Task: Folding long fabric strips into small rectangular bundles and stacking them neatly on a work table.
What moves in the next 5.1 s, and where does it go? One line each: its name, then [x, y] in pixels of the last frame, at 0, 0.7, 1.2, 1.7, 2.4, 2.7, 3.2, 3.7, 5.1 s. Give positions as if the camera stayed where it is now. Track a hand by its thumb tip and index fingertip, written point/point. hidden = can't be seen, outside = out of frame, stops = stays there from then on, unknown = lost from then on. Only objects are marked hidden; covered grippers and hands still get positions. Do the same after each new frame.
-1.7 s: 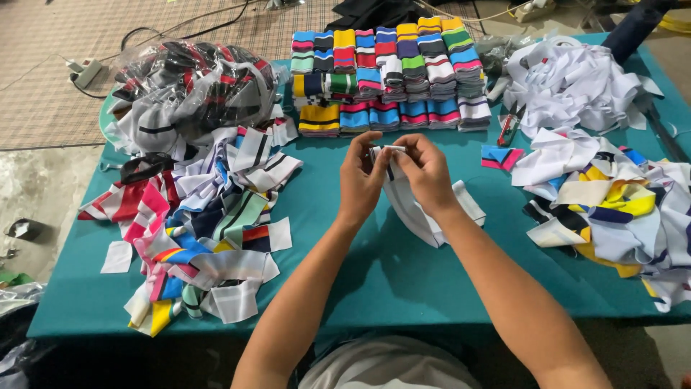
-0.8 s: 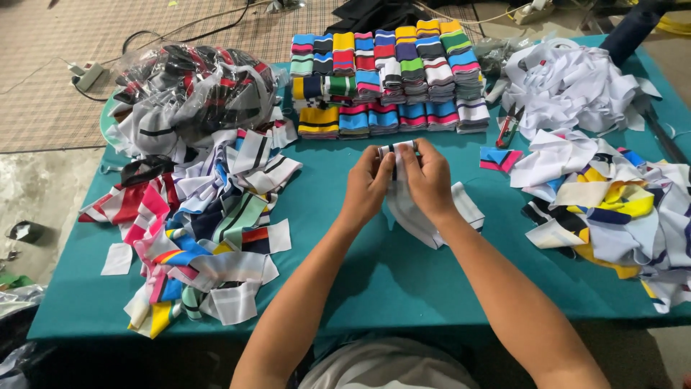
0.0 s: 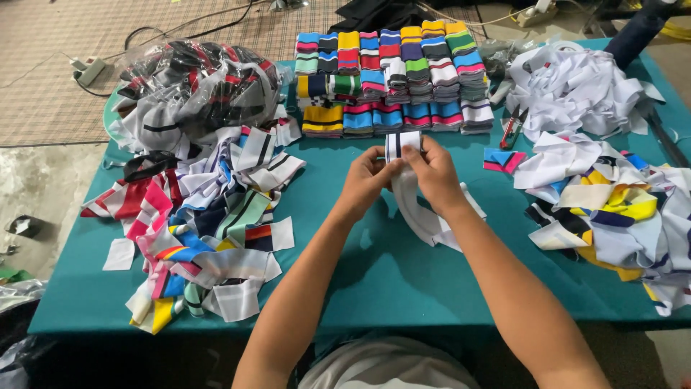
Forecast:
white fabric strip with dark navy stripes: [410, 197] [414, 201] [413, 204] [409, 205] [401, 208] [402, 204] [407, 195] [413, 192] [407, 192]
left hand: [403, 159]/[400, 156] [390, 154]/[397, 152] [394, 156]/[398, 148] [381, 147]/[386, 159] [370, 142]/[374, 166] [378, 144]/[376, 164] [390, 151]/[391, 149] [390, 159]/[397, 156] [390, 153]/[388, 158]
right hand: [404, 145]/[401, 152] [419, 150]/[404, 146] [403, 150]/[397, 142] [393, 152]/[398, 174] [379, 171]/[381, 175] [383, 168]/[388, 176] [399, 152]/[397, 154] [410, 159]/[401, 149] [403, 150]/[397, 151]

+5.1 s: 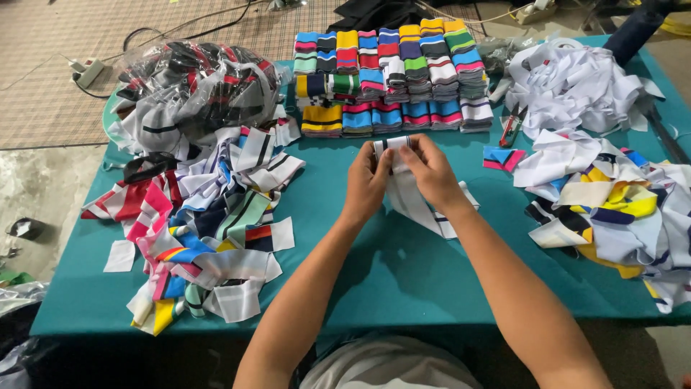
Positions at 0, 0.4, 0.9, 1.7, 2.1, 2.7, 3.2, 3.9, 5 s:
white fabric strip with dark navy stripes: [406, 190] [402, 190] [410, 180] [411, 181] [393, 182] [387, 183] [387, 187] [397, 178] [405, 176]
left hand: [388, 151]/[387, 157] [386, 153]/[386, 154] [401, 159]/[398, 153] [394, 152]/[397, 146] [377, 151]/[378, 148] [376, 142]/[369, 163] [376, 142]/[375, 163] [385, 150]/[388, 153] [398, 159]/[400, 147]
right hand: [401, 148]/[396, 150] [394, 157]/[391, 156] [402, 154]/[398, 148] [407, 151]/[400, 147] [390, 160]/[377, 150] [376, 170]/[375, 174] [382, 166]/[378, 168] [397, 155]/[388, 152] [404, 155]/[400, 141]

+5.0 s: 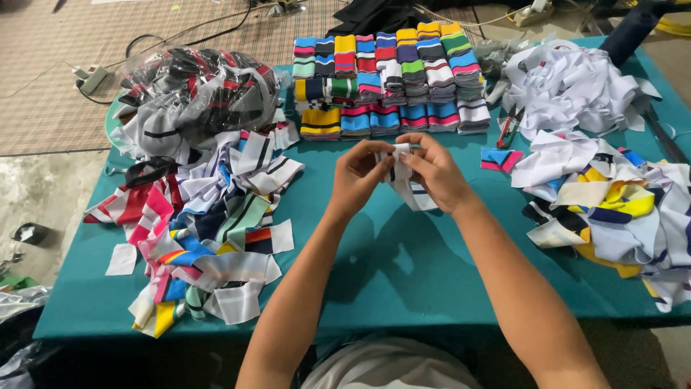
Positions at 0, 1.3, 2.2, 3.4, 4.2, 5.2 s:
white fabric strip with dark navy stripes: [403, 177] [397, 162] [397, 175] [396, 162] [397, 159] [395, 169]
left hand: [396, 160]/[397, 149] [386, 159]/[391, 153] [383, 160]/[390, 147] [377, 163]/[391, 158] [397, 164]/[390, 149] [381, 151]/[392, 152]
right hand: [402, 157]/[398, 143] [410, 157]/[397, 151] [398, 155]/[391, 155] [420, 148]/[405, 147] [402, 153]/[401, 148] [415, 151]/[400, 146]

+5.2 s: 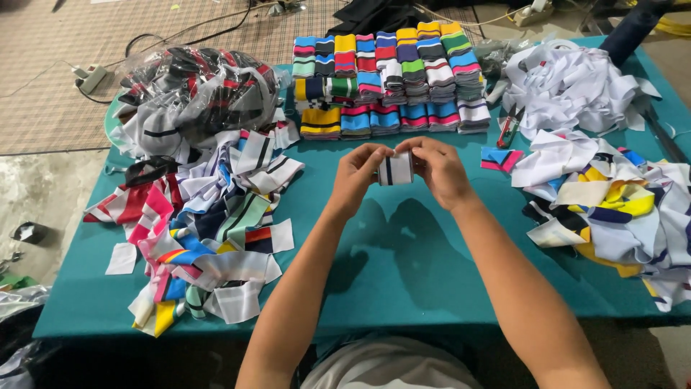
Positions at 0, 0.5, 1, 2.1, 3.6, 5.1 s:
white fabric strip with dark navy stripes: [395, 169] [394, 165] [390, 162] [443, 112] stops
left hand: [381, 150]/[392, 152] [390, 157]/[382, 140] [390, 161]/[384, 155] [392, 165]/[395, 164] [397, 168]/[399, 167] [268, 159]/[242, 150]
right hand: [415, 151]/[400, 146] [397, 157]/[398, 154] [398, 160]/[397, 159] [451, 114]/[456, 111] [428, 129]/[435, 116] [403, 185]/[405, 166]

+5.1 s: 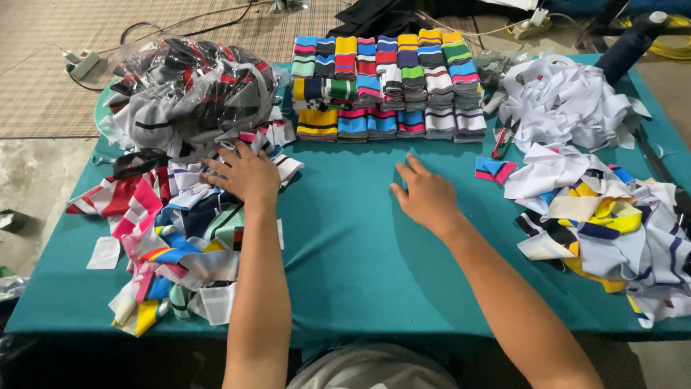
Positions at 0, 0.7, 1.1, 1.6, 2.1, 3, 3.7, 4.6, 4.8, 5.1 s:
long white fabric strip with purple stripes: [194, 178] [218, 168] [249, 157] [306, 173] [391, 178] [397, 175] [395, 166] [383, 175] [393, 172] [394, 174]
crumpled white fabric strip with purple stripes: hidden hidden [263, 140] [303, 147] [302, 150] [246, 157] stops
left hand: [261, 154]/[236, 144] [288, 134]/[252, 124] [312, 140]/[314, 115] [398, 172]/[393, 145] [386, 186]/[382, 182] [387, 182]/[383, 170] [358, 166]/[351, 148] [389, 171]/[384, 166] [405, 179]/[398, 176] [405, 174]/[391, 157]
right hand: [395, 187]/[398, 168] [397, 185]/[399, 167] [398, 181]/[401, 164] [401, 158]/[395, 159] [495, 130]/[488, 129] [508, 135]/[501, 127] [472, 145]/[452, 134] [398, 165]/[382, 157] [406, 157]/[400, 164] [410, 157]/[413, 171]

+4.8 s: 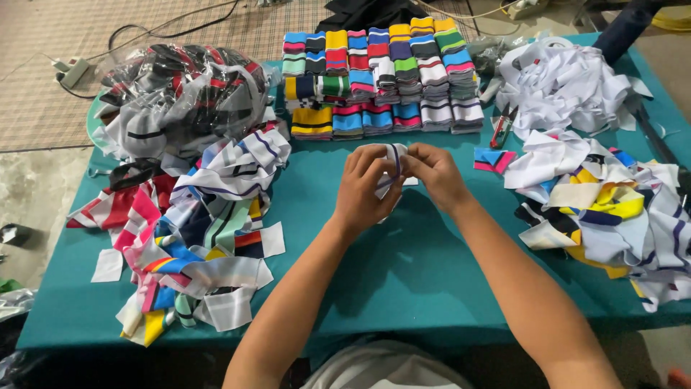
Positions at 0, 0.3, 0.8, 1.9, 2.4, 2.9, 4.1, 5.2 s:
long white fabric strip with purple stripes: [391, 171] [392, 174] [388, 187] [404, 236] stops
left hand: [403, 177]/[396, 174] [403, 172]/[387, 155] [394, 166]/[391, 167] [390, 164]/[387, 163] [382, 156]/[380, 177] [384, 158]/[382, 175] [381, 155]/[376, 175] [385, 167]/[387, 159]
right hand: [404, 154]/[398, 160] [408, 153]/[411, 168] [400, 162]/[402, 139] [399, 152]/[396, 164] [395, 156]/[394, 175] [390, 158]/[388, 171] [379, 169]/[380, 176] [409, 155]/[398, 148]

